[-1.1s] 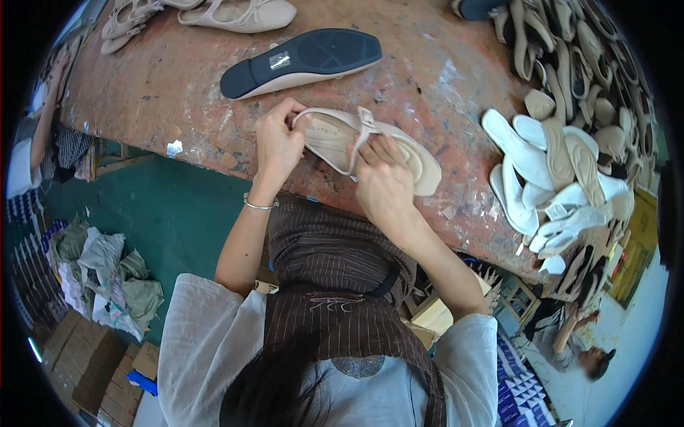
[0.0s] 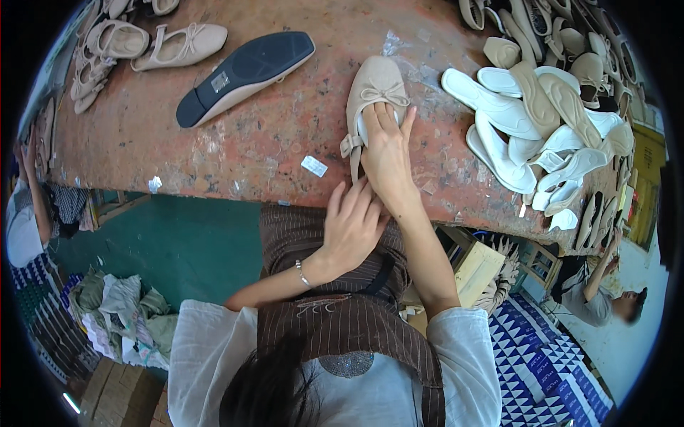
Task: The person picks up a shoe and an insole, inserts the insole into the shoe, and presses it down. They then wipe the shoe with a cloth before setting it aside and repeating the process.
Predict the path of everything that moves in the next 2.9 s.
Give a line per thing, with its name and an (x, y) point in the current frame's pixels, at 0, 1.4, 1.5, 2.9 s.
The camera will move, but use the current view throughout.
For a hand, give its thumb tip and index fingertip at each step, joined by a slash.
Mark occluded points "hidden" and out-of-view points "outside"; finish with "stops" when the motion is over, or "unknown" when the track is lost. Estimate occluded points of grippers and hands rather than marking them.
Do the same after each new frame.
beige strap shoe with bow: (374, 115) (375, 112) (374, 105) (328, 168)
beige insole: (369, 126) (484, 142) (493, 132) (417, 185)
left hand: (379, 212)/(379, 194) (369, 172)/(364, 162) (365, 165)/(360, 155) (303, 186)/(303, 181)
right hand: (368, 134)/(369, 108) (467, 153)/(471, 136) (482, 155)/(489, 141) (414, 194)/(415, 163)

